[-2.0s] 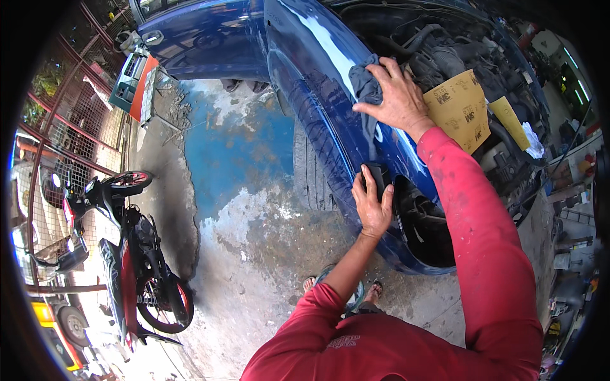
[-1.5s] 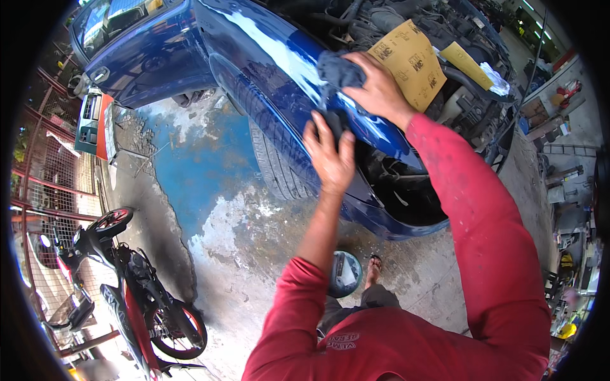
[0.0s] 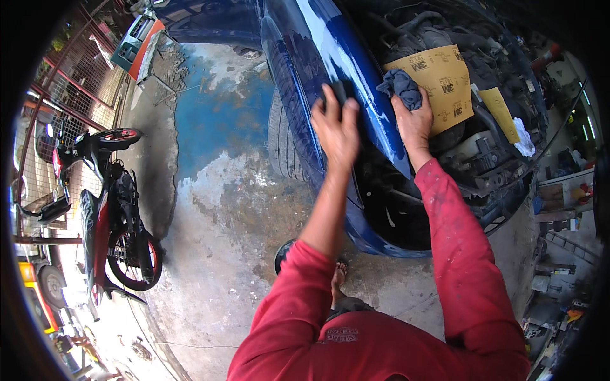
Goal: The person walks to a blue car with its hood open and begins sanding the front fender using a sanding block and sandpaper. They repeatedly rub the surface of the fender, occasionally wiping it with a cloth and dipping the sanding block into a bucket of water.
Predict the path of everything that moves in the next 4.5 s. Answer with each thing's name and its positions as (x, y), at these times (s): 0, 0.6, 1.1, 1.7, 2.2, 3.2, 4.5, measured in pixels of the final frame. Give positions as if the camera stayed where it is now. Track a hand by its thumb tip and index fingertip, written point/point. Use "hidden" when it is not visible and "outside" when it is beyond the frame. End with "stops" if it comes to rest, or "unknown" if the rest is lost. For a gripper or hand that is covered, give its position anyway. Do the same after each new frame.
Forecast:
black sanding block: (337, 97) (333, 93) (320, 85) (350, 109) (317, 75) (329, 113) (337, 177)
blue-gray cloth: (400, 87) (393, 86) (342, 68) (342, 52) (338, 50) (345, 49) (348, 47)
left hand: (354, 104)/(326, 89) (350, 101)/(324, 83) (340, 94)/(317, 81) (356, 104)/(330, 87) (335, 83)/(313, 74) (343, 121)/(320, 104) (352, 178)/(325, 168)
right hand: (393, 94)/(407, 83) (387, 96)/(402, 81) (351, 78)/(351, 55) (346, 61)/(347, 35) (346, 61)/(346, 35) (350, 60)/(350, 33) (350, 52)/(353, 27)

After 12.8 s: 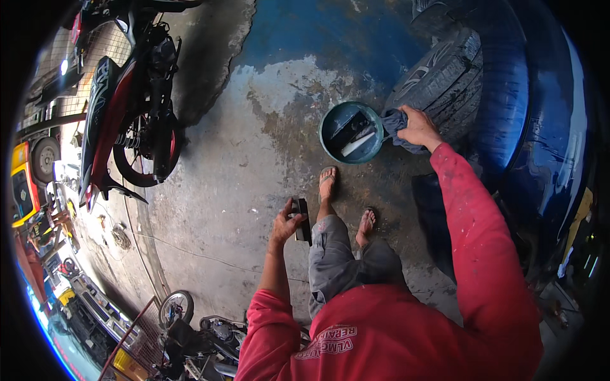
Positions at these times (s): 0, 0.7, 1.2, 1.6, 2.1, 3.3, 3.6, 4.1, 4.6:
black sanding block: (301, 219) (344, 148) (344, 141) (360, 122) (538, 170) (534, 169) (541, 186) (528, 201) (535, 178)
blue-gray cloth: (400, 129) (355, 146) (359, 141) (428, 146) (581, 148) (553, 103) (561, 108) (575, 132) (574, 132)
left hand: (302, 216)/(291, 199) (344, 135)/(343, 140) (341, 134)/(345, 131) (352, 112)/(364, 114) (541, 191)/(539, 153) (538, 193)/(533, 158) (540, 208)/(543, 174) (534, 211)/(533, 177) (543, 187)/(537, 157)
right hand: (405, 129)/(403, 106) (356, 152)/(358, 134) (362, 138)/(358, 133) (423, 155)/(434, 144) (580, 157)/(589, 149) (567, 109)/(572, 97) (569, 114)/(576, 101) (577, 135)/(585, 125) (576, 135)/(584, 126)

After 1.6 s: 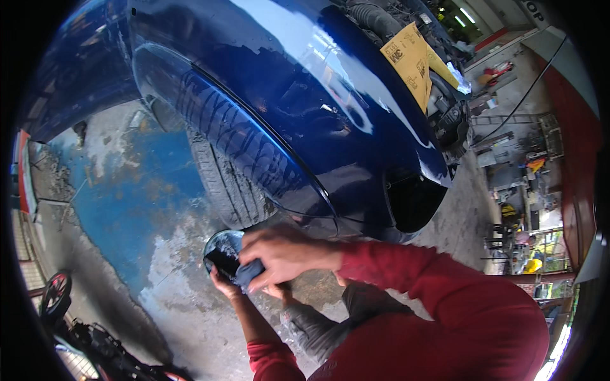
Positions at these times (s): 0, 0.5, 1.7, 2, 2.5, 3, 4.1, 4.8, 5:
black sanding block: (224, 264) (327, 150) (326, 150) (348, 153) (361, 165) (339, 148) (374, 171) (290, 129) (314, 194)
blue-gray cloth: (250, 273) (330, 55) (270, 60) (277, 54) (305, 57) (305, 59) (307, 55) (284, 34) (287, 33)
left hand: (212, 269)/(219, 255) (356, 152)/(308, 140) (358, 148)/(313, 143) (376, 156)/(335, 146) (377, 158)/(336, 149) (355, 140)/(315, 136) (377, 156)/(347, 142) (323, 137)/(275, 125) (314, 176)/(277, 170)
right hand: (255, 285)/(251, 263) (342, 60)/(339, 36) (287, 35)/(272, 22) (292, 39)/(275, 21) (314, 48)/(303, 30) (313, 50)/(303, 32) (314, 49)/(305, 29) (285, 64)/(279, 36) (289, 72)/(285, 40)

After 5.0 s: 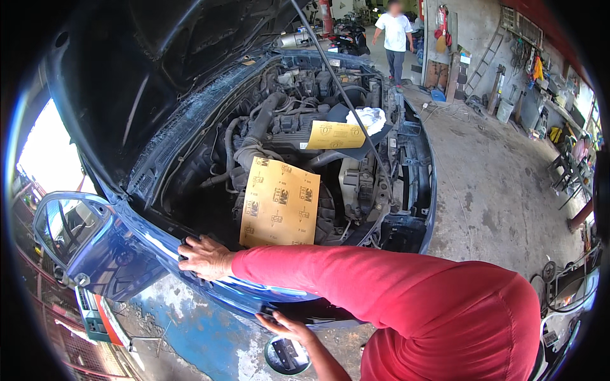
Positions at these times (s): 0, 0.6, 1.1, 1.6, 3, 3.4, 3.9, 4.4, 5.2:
black sanding block: (270, 315) (234, 297) (233, 300) (216, 296) (208, 287) (233, 289) (217, 283) (215, 282) (206, 277)
blue-gray cloth: (187, 262) (195, 264) hidden hidden hidden (178, 249) (177, 238) (177, 245) (177, 244)
left hand: (259, 308)/(243, 309) (238, 290)/(226, 298) (233, 294)/(228, 300) (198, 282)/(203, 286) (195, 273)/(199, 273) (227, 278)/(212, 285) (216, 271)/(198, 276) (220, 274)/(200, 280) (207, 268)/(196, 276)
right hand: (201, 277)/(187, 267) (199, 259)/(187, 256) (205, 282)/(187, 263) (188, 271)/(182, 265) (180, 257)/(176, 247) (184, 248)/(172, 238) (182, 238)/(173, 224) (186, 244)/(174, 234) (186, 244)/(173, 233)

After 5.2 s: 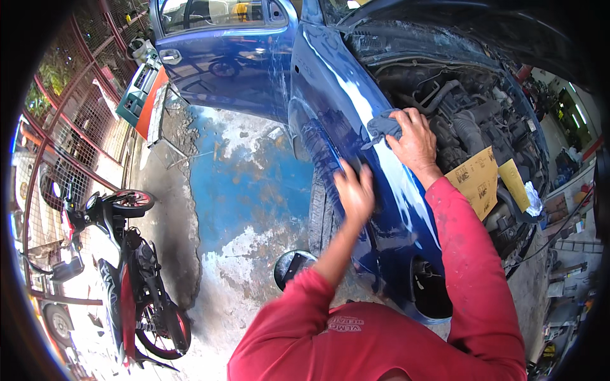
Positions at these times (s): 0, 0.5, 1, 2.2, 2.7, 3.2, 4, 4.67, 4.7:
black sanding block: (353, 170) (349, 164) (368, 188) (380, 218) (385, 192) (384, 172) (413, 214) (393, 192) (404, 214)
blue-gray cloth: (383, 127) (387, 126) (398, 143) (399, 156) (403, 149) (407, 149) (444, 265) stops
left hand: (366, 166)/(340, 159) (368, 167)/(341, 156) (386, 194)/(361, 181) (394, 214)/(370, 196) (400, 199)/(375, 176) (400, 185)/(371, 171) (423, 217)/(407, 193) (410, 200)/(387, 182) (418, 214)/(395, 195)
right hand: (391, 136)/(394, 117) (391, 135)/(396, 116) (402, 149)/(405, 133) (404, 160)/(409, 142) (405, 151)/(415, 134) (409, 158)/(413, 138) (443, 267)/(457, 257) stops

